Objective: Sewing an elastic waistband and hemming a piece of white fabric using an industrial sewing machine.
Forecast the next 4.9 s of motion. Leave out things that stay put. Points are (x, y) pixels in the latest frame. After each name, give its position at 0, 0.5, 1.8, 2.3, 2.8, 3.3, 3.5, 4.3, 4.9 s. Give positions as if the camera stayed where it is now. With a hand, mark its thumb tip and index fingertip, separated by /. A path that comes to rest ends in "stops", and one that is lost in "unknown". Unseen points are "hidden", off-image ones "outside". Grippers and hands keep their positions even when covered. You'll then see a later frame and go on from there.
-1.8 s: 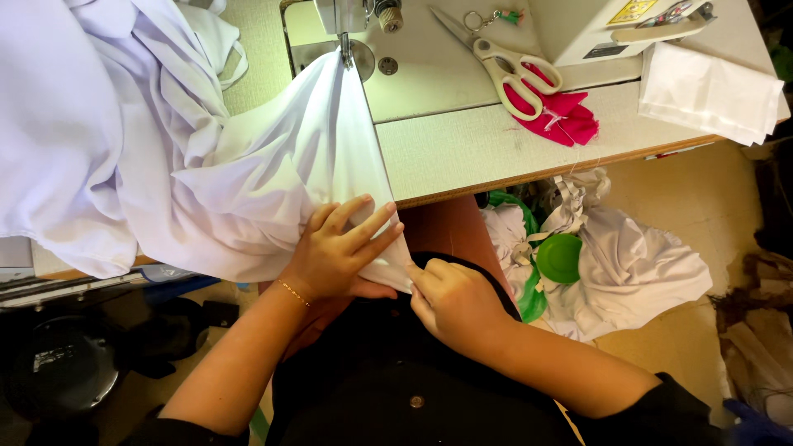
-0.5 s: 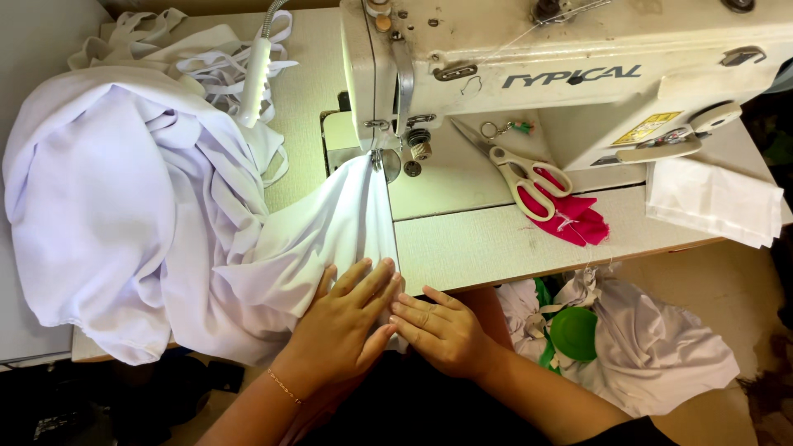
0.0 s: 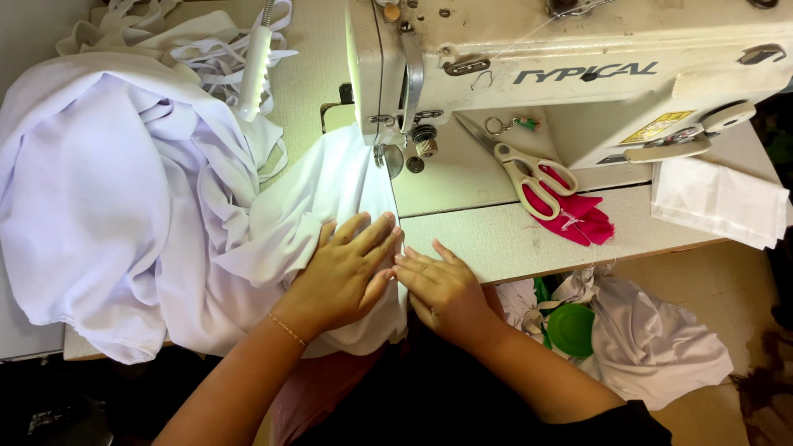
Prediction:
white fabric garment: (198, 225) (196, 215) (226, 233) (233, 257) (236, 276) (236, 274) (240, 279) (219, 265) (226, 265)
left hand: (392, 274)/(397, 233) (381, 232)/(386, 197) (242, 257)/(240, 267) (246, 297)/(251, 272) (425, 415)/(402, 419) (408, 420)/(403, 431) (407, 438)/outside (378, 288)/(392, 264) (389, 294)/(399, 273)
right hand: (406, 282)/(389, 269) (402, 242)/(386, 236) (416, 363)/(402, 328) outside outside (448, 406)/(433, 399) (424, 428)/(409, 413) outside/(429, 444) (425, 444)/(414, 434)

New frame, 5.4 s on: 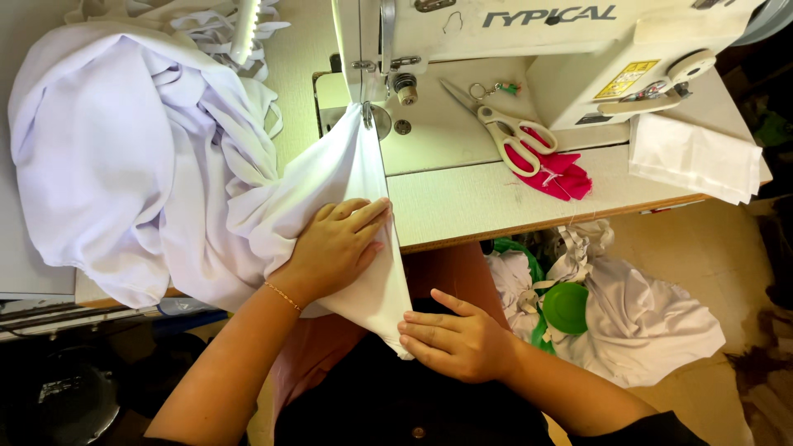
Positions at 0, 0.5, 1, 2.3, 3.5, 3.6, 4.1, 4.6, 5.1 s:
white fabric garment: (204, 186) (199, 176) (189, 170) (185, 159) stops
left hand: (378, 243)/(386, 216) (374, 204)/(380, 177) (370, 181)/(371, 156) (371, 176)/(364, 157) (357, 199)/(374, 176) (357, 201)/(374, 179) (360, 183)/(371, 161) (358, 168)/(366, 146) (358, 169)/(370, 144)
right hand: (418, 350)/(405, 343) (412, 295)/(397, 290) (391, 256)/(384, 251) (384, 213)/(373, 200) (379, 221)/(373, 210) (378, 222)/(373, 212) (377, 200)/(376, 193) (380, 181)/(379, 177) (380, 172)/(380, 170)

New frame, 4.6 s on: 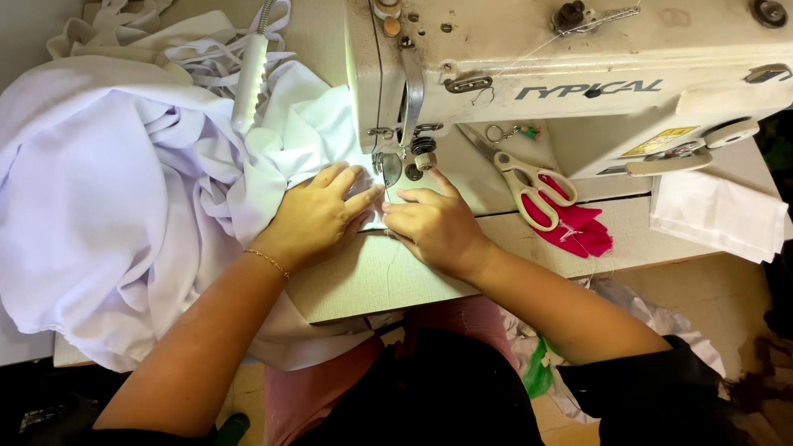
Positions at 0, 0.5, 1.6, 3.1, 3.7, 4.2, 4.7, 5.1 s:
cream reverse-stitch lever: (668, 166) (668, 166) (668, 166) (667, 171) (652, 176) (658, 173) (641, 181) (668, 165)
left hand: (366, 212)/(376, 189) (365, 212)/(379, 186) (363, 205)/(376, 182) (381, 182)/(383, 136) (383, 193)/(384, 139) (380, 190)/(378, 131) (382, 193)/(379, 138) (380, 191)/(373, 138)
right hand: (388, 227)/(388, 223) (389, 219)/(390, 217) (389, 211)/(390, 208) (616, 193)/(632, 172) (600, 192)/(625, 173) (611, 200)/(622, 176) (601, 203)/(608, 183) (548, 229)/(548, 207)

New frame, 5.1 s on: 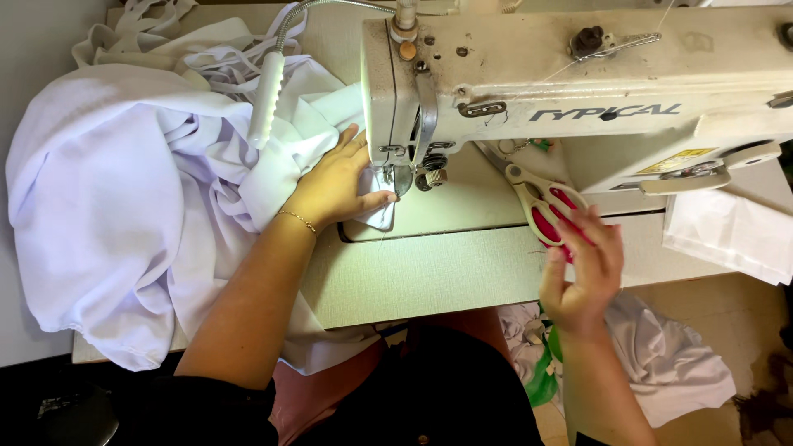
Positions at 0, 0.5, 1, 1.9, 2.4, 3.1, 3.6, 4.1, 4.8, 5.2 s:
white fabric garment: (183, 213) (184, 214) (186, 212) (181, 212) (181, 208) (173, 212) (164, 217) (157, 212) (161, 212) (167, 213)
cream-handled scissors: (528, 183) (528, 183) (528, 183) (528, 183) (528, 183) (522, 188) (504, 182) (406, 283) (378, 254) (374, 256)
left hand: (390, 199)/(384, 146) (389, 198)/(385, 154) (387, 196)/(385, 154) (386, 195)/(383, 151) (385, 196)/(380, 158) (317, 194)/(316, 196) (296, 207)/(301, 215) (308, 202)/(288, 212) (300, 192)/(282, 201) (308, 193)/(287, 202)
right hand: (556, 245)/(557, 223) (478, 252)/(482, 240) outside unknown

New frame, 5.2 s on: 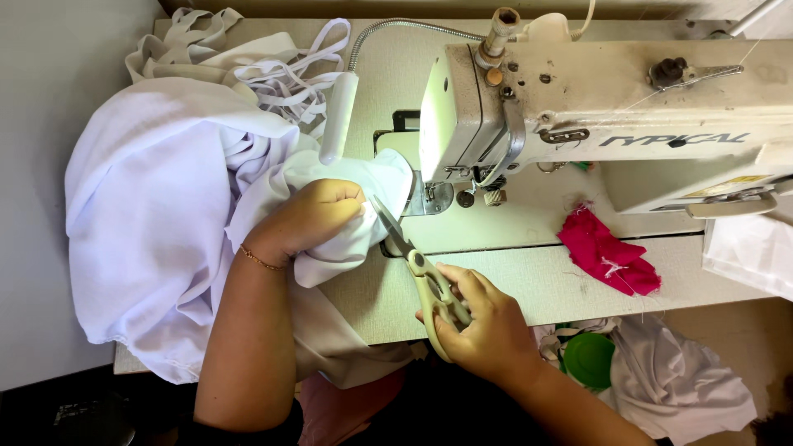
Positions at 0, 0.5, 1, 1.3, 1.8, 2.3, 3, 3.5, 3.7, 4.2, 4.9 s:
cream-handled scissors: (423, 271) (425, 276) (437, 278) (425, 283) (465, 269) (498, 241) (493, 243) (522, 276) (482, 306) (470, 303) (531, 223)
left hand: (353, 205)/(333, 215) (354, 215)/(355, 228) (357, 221)/(363, 223) (352, 221)/(353, 223) (352, 220)/(337, 242) (401, 261)/(376, 270) (393, 250)/(398, 259) (388, 253)/(372, 261) (390, 251)/(387, 260) (385, 243)/(383, 253) (351, 208)/(346, 199)
right hand: (424, 315)/(438, 266) (434, 321)/(437, 279) (459, 308)/(441, 302) (442, 322)/(429, 300) (483, 317)/(472, 270) (417, 275)/(413, 274) (518, 253)/(519, 227) (538, 317)/(520, 267) (505, 350)/(479, 302) (492, 338)/(470, 301) (451, 274)/(445, 266)

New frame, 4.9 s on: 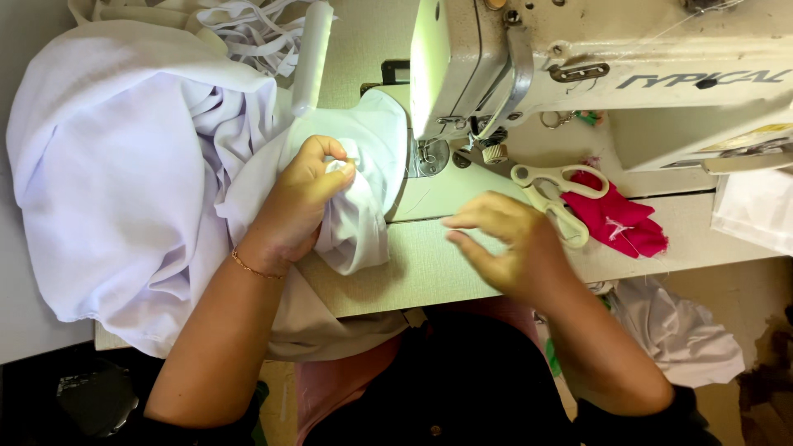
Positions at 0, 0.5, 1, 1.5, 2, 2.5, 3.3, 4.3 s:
white fabric garment: (188, 186) (193, 186) (199, 199) (202, 201) (228, 186) (220, 196) (211, 196) (230, 187)
left hand: (340, 169)/(335, 159) (360, 181)/(364, 169) (349, 227)/(331, 151) (245, 137)/(203, 89) (221, 154)/(209, 119) (277, 132)/(233, 120) (417, 178)/(420, 164) (415, 259)/(417, 209)
right hand: (449, 236)/(443, 228) (470, 198)/(466, 217) (479, 194)/(469, 184) (341, 259)/(344, 256) (449, 220)/(432, 208) (536, 317)/(543, 326) (440, 184)/(446, 180) (491, 216)/(500, 211)

